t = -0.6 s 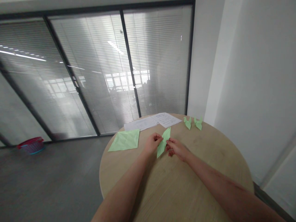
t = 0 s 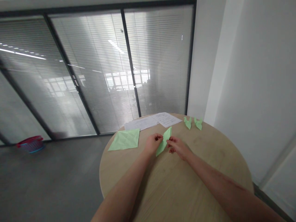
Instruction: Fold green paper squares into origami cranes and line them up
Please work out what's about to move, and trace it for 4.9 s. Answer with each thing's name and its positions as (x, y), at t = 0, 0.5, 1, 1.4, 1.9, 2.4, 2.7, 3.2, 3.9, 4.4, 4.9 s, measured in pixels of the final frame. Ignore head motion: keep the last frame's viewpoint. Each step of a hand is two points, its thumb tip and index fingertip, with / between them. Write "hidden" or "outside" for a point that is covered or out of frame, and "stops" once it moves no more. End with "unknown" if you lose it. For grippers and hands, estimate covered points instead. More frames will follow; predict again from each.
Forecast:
green origami paper crane: (164, 141) (166, 139) (165, 141) (166, 142) (165, 143) (166, 138) stops

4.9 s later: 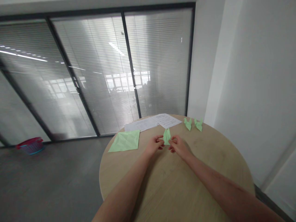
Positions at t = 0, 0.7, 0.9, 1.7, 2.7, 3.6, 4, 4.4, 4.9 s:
left hand: (166, 141)/(165, 136) (167, 141)/(165, 144) (167, 142)/(166, 144) (164, 142)/(165, 143) (167, 140)/(166, 141) (167, 140)/(167, 140) (165, 139)/(163, 134) (164, 139)/(166, 135) (165, 140)/(166, 137)
right hand: (168, 140)/(171, 140) (165, 143)/(164, 142) (165, 145)/(165, 143) (166, 145)/(166, 144) (168, 140)/(166, 142) (168, 140)/(170, 140) (168, 141)/(167, 136) (168, 141)/(165, 139) (169, 140)/(169, 140)

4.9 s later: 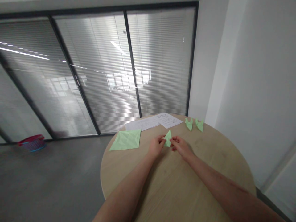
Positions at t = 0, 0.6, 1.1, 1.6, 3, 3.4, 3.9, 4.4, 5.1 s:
green origami paper crane: (168, 139) (167, 142) (167, 144) (166, 146) (169, 140) (168, 136) (167, 136) (169, 136) (166, 140)
left hand: (166, 140)/(166, 137) (167, 139)/(166, 141) (167, 139)/(166, 142) (169, 141)/(167, 145) (169, 143)/(166, 147) (168, 141)/(166, 143) (168, 142)/(165, 136) (165, 143)/(168, 137) (168, 141)/(167, 143)
right hand: (170, 140)/(170, 140) (168, 141)/(167, 143) (167, 142)/(166, 146) (166, 144)/(166, 148) (169, 139)/(168, 141) (167, 143)/(167, 138) (167, 143)/(167, 137) (169, 141)/(169, 136) (168, 142)/(167, 138)

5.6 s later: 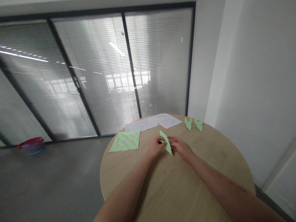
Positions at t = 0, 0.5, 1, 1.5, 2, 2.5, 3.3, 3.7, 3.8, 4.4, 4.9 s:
left hand: (166, 143)/(165, 142) (165, 142)/(164, 142) (167, 139)/(166, 140) (166, 141)/(164, 136) (166, 143)/(167, 137) (164, 142)/(164, 142) (168, 142)/(167, 144) (169, 143)/(165, 146) (168, 142)/(164, 145) (162, 136)/(162, 135) (161, 139)/(161, 136)
right hand: (169, 143)/(166, 139) (168, 143)/(165, 142) (168, 142)/(166, 139) (168, 141)/(171, 139) (167, 141)/(170, 141) (168, 143)/(167, 142) (168, 143)/(168, 140) (166, 142)/(167, 144) (166, 142)/(167, 144) (165, 145)/(166, 147) (165, 147)/(165, 148)

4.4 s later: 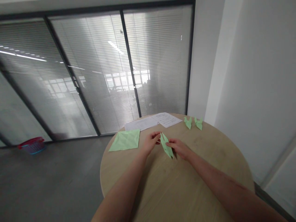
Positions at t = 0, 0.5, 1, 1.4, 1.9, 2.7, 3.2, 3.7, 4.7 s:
left hand: (162, 135)/(162, 134) (161, 138)/(161, 135) (160, 137)/(160, 138) (160, 136)/(160, 137) (155, 129)/(157, 131) (160, 138)/(162, 135) (161, 138)/(162, 136) (163, 138)/(162, 136) (162, 136)/(162, 136)

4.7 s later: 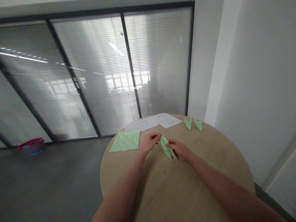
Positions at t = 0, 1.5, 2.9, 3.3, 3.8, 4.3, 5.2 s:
green origami paper crane: (167, 148) (167, 149) (167, 149) (166, 148) (166, 147) (167, 145) (166, 142)
left hand: (162, 136)/(162, 137) (162, 137)/(161, 138) (161, 136)/(158, 136) (160, 135)/(158, 137) (161, 135)/(160, 140) (166, 142)/(164, 144) (163, 138)/(161, 140)
right hand: (165, 145)/(165, 147) (165, 147)/(165, 148) (164, 146)/(165, 148) (164, 147)/(165, 147) (165, 145)/(165, 146) (166, 142)/(165, 143) (169, 138)/(168, 139)

